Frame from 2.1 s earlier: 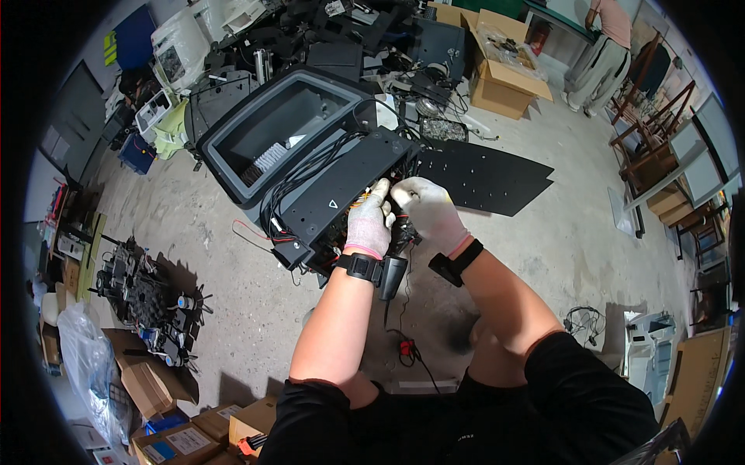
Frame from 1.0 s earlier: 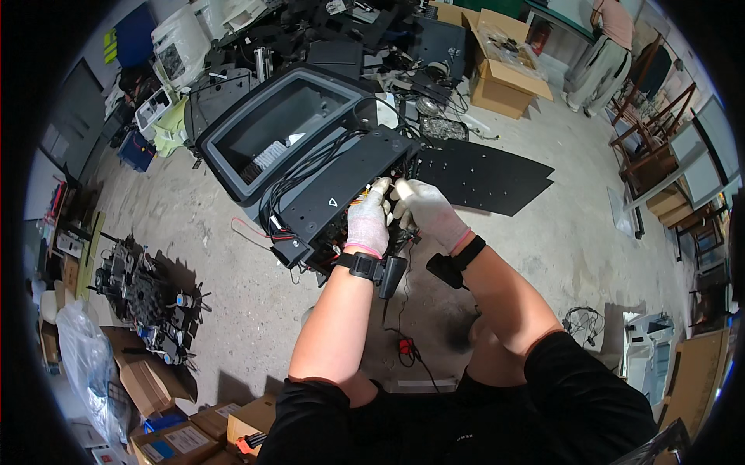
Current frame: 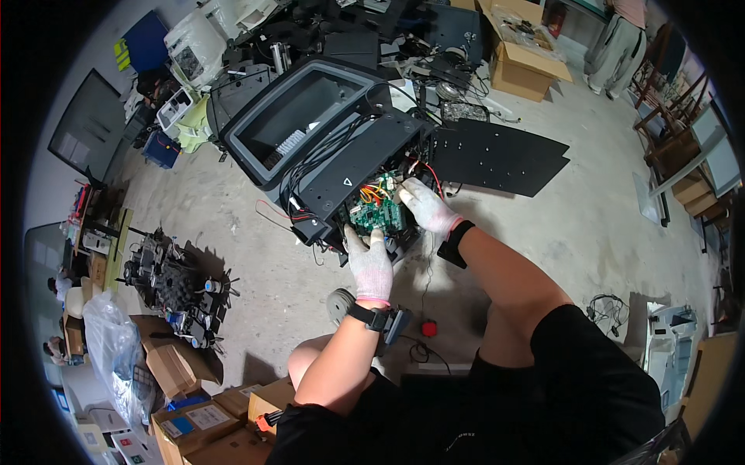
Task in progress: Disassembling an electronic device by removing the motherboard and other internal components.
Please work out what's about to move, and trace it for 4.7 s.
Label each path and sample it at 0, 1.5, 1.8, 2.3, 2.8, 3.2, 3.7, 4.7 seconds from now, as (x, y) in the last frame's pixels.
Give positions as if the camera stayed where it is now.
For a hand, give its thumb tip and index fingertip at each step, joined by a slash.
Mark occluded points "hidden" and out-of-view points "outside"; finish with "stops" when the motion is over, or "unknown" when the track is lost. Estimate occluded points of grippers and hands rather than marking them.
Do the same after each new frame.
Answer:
green motherboard: (378, 210) (380, 217) (383, 216) (393, 205) (390, 211) (392, 217) (394, 223) (400, 223)
hex key tool: (411, 172) (418, 168) (418, 171) (420, 154) (420, 157) (438, 194) (410, 164) (416, 161)
left hand: (376, 230)/(348, 223) (335, 234)/(344, 226) (336, 222)/(354, 213) (341, 202)/(356, 195) (337, 209)/(350, 206) (339, 213)/(349, 214) (345, 210)/(354, 214) (355, 218)/(362, 210)
right hand: (403, 194)/(400, 198) (417, 184)/(411, 192) (420, 188)/(418, 193) (429, 185)/(425, 168) (425, 181)/(427, 181) (431, 197)/(431, 200) (423, 183)/(414, 170) (431, 174)/(424, 164)

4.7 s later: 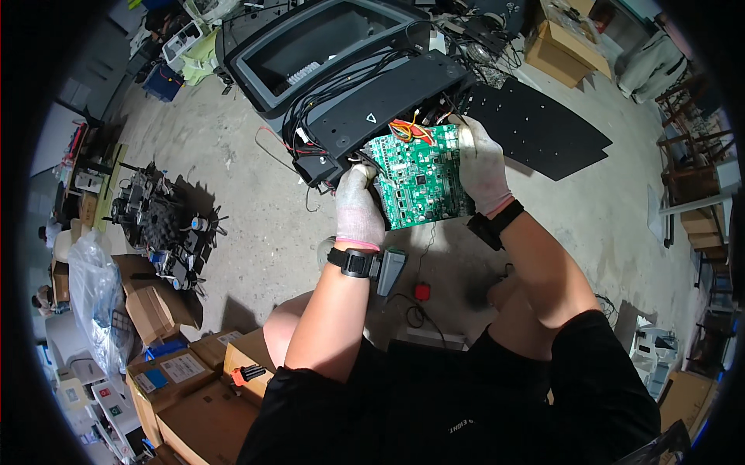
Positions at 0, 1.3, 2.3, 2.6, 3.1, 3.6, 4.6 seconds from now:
green motherboard: (420, 178) (427, 175) (427, 201) (429, 207) (440, 203) stops
hex key tool: (451, 113) (454, 111) (437, 138) (434, 135) (441, 130) (439, 134) (428, 128)
left hand: (369, 164)/(378, 156) (360, 152)/(375, 148) (383, 173)/(388, 174) (381, 169)/(385, 168) (408, 179)/(393, 170) (409, 165)/(398, 165) (414, 157)/(399, 164)
right hand: (466, 131)/(458, 118) (468, 133)/(463, 116) (456, 150)/(446, 142) (454, 150)/(442, 151) (451, 145)/(448, 139) (452, 149)/(446, 138) (447, 145)/(442, 133)

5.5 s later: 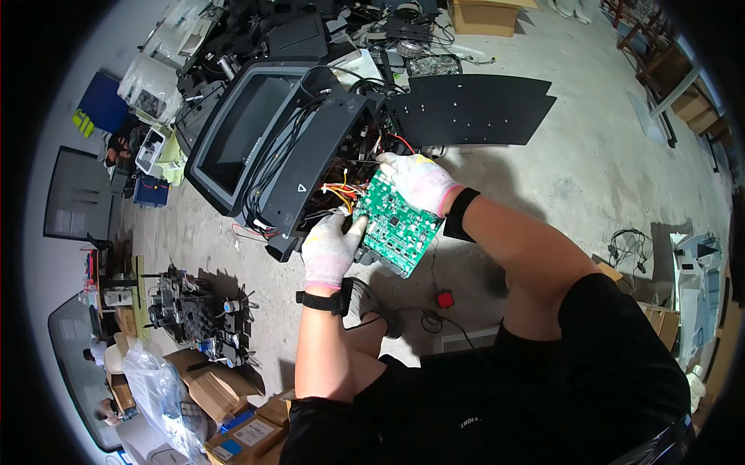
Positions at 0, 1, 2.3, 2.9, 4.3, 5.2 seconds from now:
green motherboard: (397, 224) (399, 240) (418, 201) (687, 218) (533, 440) (538, 433)
hex key tool: (368, 162) (357, 179) hidden (720, 242) hidden hidden
left hand: (355, 215)/(346, 225) (361, 203)/(355, 215) (364, 221)/(353, 222) (373, 211)/(366, 218) (370, 208)/(365, 218) (377, 210)/(373, 220)
right hand: (386, 172)/(381, 166) (380, 189)/(377, 182) (427, 149)/(416, 137) (706, 242)/(708, 242) (552, 449)/(552, 450) (562, 440)/(555, 439)

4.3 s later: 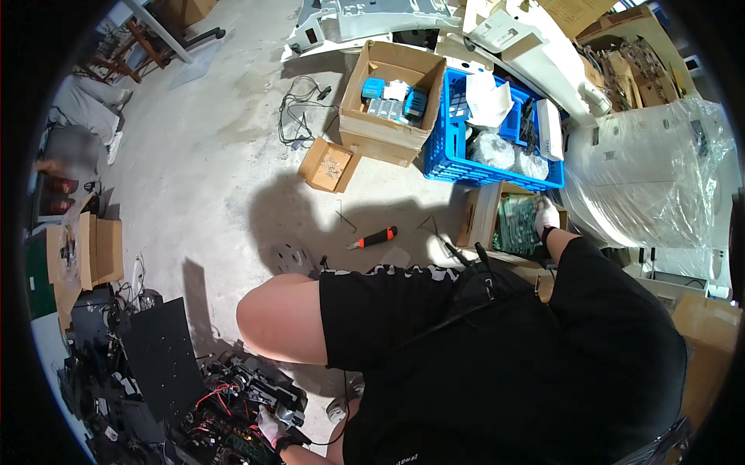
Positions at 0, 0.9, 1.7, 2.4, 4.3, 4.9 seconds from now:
hex key tool: hidden hidden (321, 118) (214, 390) (373, 219) hidden
left hand: (260, 407)/(270, 407) (258, 406)/(269, 406) (231, 421)/(222, 403) (208, 443)/(195, 408) (326, 379)/(323, 379) (345, 334)/(339, 345)
right hand: (535, 200)/(538, 197) (525, 189)/(524, 195) (311, 101)/(299, 97) (204, 383)/(207, 399) (373, 227)/(378, 220) (313, 268)/(341, 252)

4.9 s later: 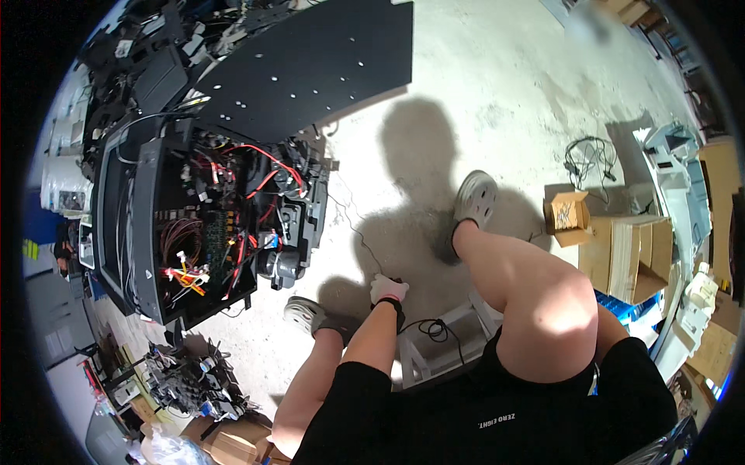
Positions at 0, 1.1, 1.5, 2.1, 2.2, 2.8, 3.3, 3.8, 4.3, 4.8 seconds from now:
small square speaker with red back: (396, 282) (399, 331) (424, 343) (237, 346) (201, 354) (180, 297) (170, 313) (170, 300) (169, 310) (168, 301)
black perforated cover panel: (309, 67) (306, 70) (232, 173) (110, 290) stops
hex key tool: hidden hidden hidden hidden hidden (249, 200) (256, 134) (232, 211) (228, 162) hidden
left hand: (406, 286)/(386, 281) (415, 309)/(404, 291) (441, 334)/(424, 310) (258, 288)/(298, 251) (220, 294)/(252, 260) (230, 269)/(233, 245) (193, 279)/(205, 252) (183, 279)/(203, 251) (198, 282)/(206, 247) (167, 293)/(189, 254)
right hand: (532, 261)/(540, 277) (354, 8)/outside (338, 213)/(336, 213) (304, 147)/(313, 131) (255, 196)/(265, 183) (246, 256)/(277, 226) (236, 178)/(250, 167) (227, 254)/(229, 250) (210, 167)/(210, 180) (280, 72)/(280, 64)

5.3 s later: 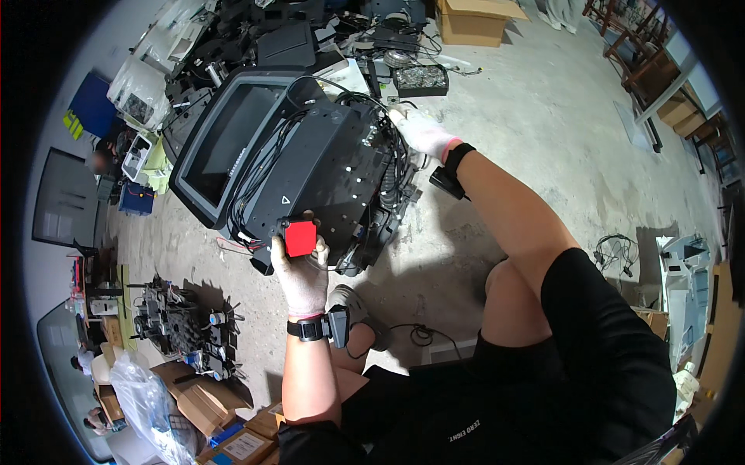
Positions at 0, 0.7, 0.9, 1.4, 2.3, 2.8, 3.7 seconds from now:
small square speaker with red back: (300, 238) (306, 240) (302, 245) (345, 269) (379, 254) (358, 251) (436, 297)
black cable bundle: (396, 145) (377, 141) (375, 144) (406, 152) (434, 162) (507, 120) (442, 262)
left hand: (270, 234)/(303, 216) (273, 240)/(301, 225) (272, 241)/(299, 229) (335, 257)/(346, 249) (390, 270)/(394, 234) (355, 261)/(363, 229) (446, 266)/(456, 272)
right hand: (390, 111)/(393, 105) (374, 97)/(383, 99) (383, 107)/(377, 97) (391, 112)/(413, 129) (452, 182)/(453, 178) (561, 117)/(565, 131) (481, 383)/(499, 363)

